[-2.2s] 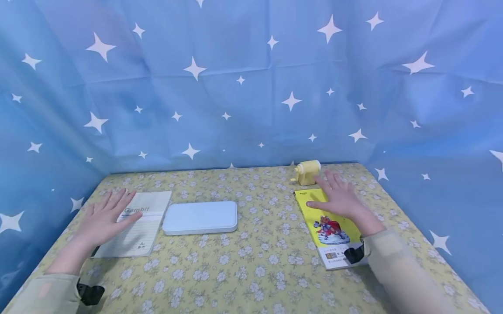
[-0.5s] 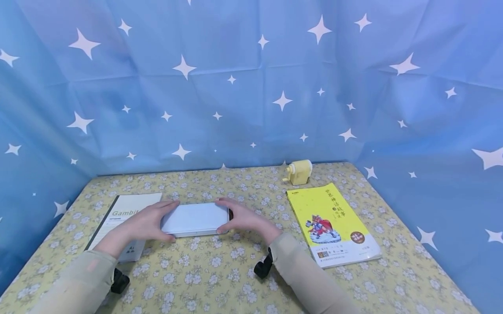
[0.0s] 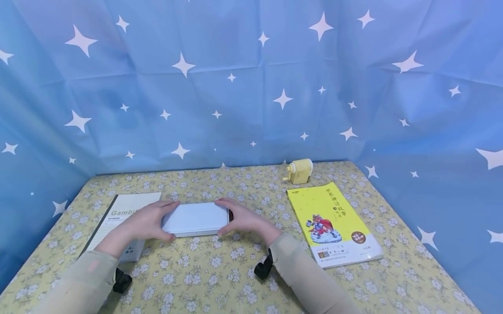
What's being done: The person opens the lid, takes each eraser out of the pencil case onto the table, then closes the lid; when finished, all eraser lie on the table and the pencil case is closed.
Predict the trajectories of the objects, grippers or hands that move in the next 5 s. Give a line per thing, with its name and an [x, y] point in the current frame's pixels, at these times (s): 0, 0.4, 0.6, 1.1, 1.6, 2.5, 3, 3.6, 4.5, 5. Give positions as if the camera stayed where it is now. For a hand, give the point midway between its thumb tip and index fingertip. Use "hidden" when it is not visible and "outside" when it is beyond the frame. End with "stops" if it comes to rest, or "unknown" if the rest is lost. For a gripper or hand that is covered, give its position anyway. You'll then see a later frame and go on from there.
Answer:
pale blue pencil case: [196, 219] [196, 219] [196, 219] [196, 219] [196, 219] [191, 219] [191, 213] [192, 209] stops
left hand: [183, 219] [183, 220] [184, 220] [184, 220] [184, 219] [174, 212] [168, 196] [168, 197] [172, 208] [173, 211]
right hand: [221, 217] [221, 217] [222, 217] [223, 217] [223, 216] [221, 206] [229, 190] [232, 189] [235, 195] [235, 195]

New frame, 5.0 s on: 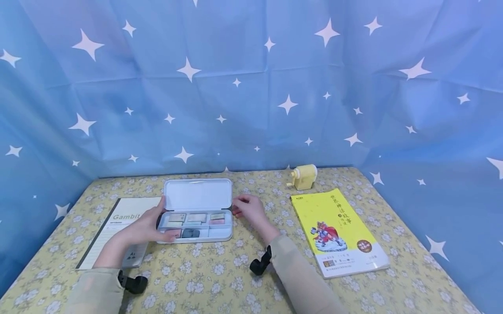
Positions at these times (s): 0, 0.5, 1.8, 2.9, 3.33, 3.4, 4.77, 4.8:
right hand: [238, 200] [237, 202] [225, 216] [222, 221] [223, 221] [224, 222] [224, 215] [224, 215]

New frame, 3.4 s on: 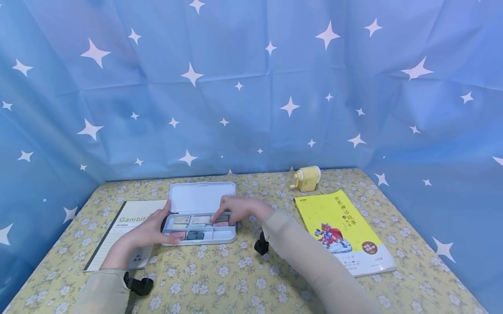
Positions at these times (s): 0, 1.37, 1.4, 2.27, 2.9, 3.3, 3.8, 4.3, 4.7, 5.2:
pink eraser: [221, 224] [222, 217] [222, 216] [241, 211] [250, 208] [253, 209] [253, 211] [253, 213] stops
right hand: [227, 223] [227, 217] [228, 217] [247, 212] [256, 209] [259, 211] [259, 214] [259, 215] [259, 213] [245, 202]

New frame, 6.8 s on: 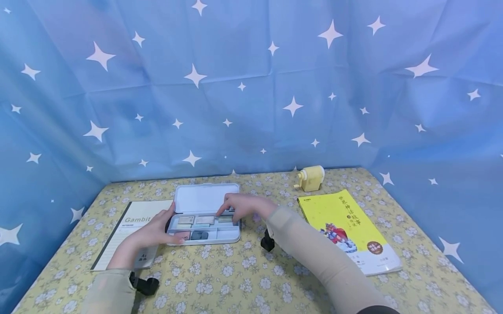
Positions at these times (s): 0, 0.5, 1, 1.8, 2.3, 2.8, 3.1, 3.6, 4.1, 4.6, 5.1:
pale green eraser: [225, 219] [225, 219] [228, 216] [246, 212] [257, 208] [267, 204] [270, 205] [270, 210] [269, 211] stops
right hand: [231, 219] [231, 220] [234, 215] [252, 211] [262, 208] [272, 206] [274, 206] [274, 211] [273, 213] [271, 209] [248, 202]

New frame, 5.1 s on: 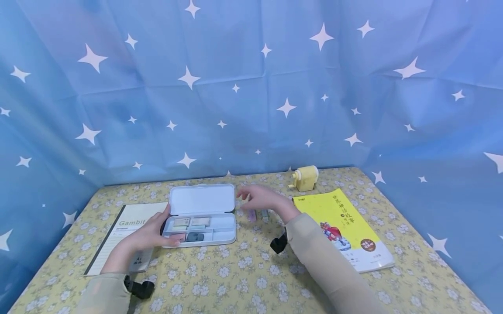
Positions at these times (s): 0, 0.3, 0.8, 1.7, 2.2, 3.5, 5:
white eraser: [200, 222] [200, 222] [200, 222] [200, 222] [200, 222] [201, 221] [236, 208]
right hand: [243, 203] [226, 204] [214, 211] [207, 220] [207, 222] [208, 222] [241, 209]

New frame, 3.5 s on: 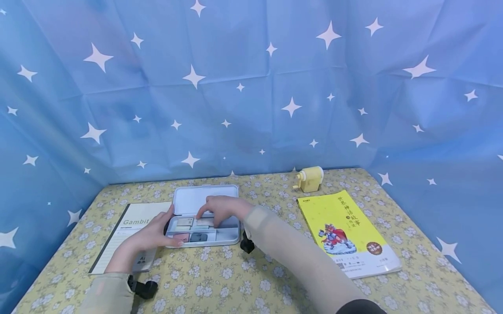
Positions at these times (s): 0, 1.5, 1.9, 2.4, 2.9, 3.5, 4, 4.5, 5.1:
white eraser: [204, 222] [239, 208] [255, 206] [268, 202] [277, 203] [279, 208] [279, 209] [279, 209] hidden
right hand: [212, 223] [245, 210] [260, 208] [273, 203] [282, 205] [284, 210] [284, 212] [283, 210] [254, 205]

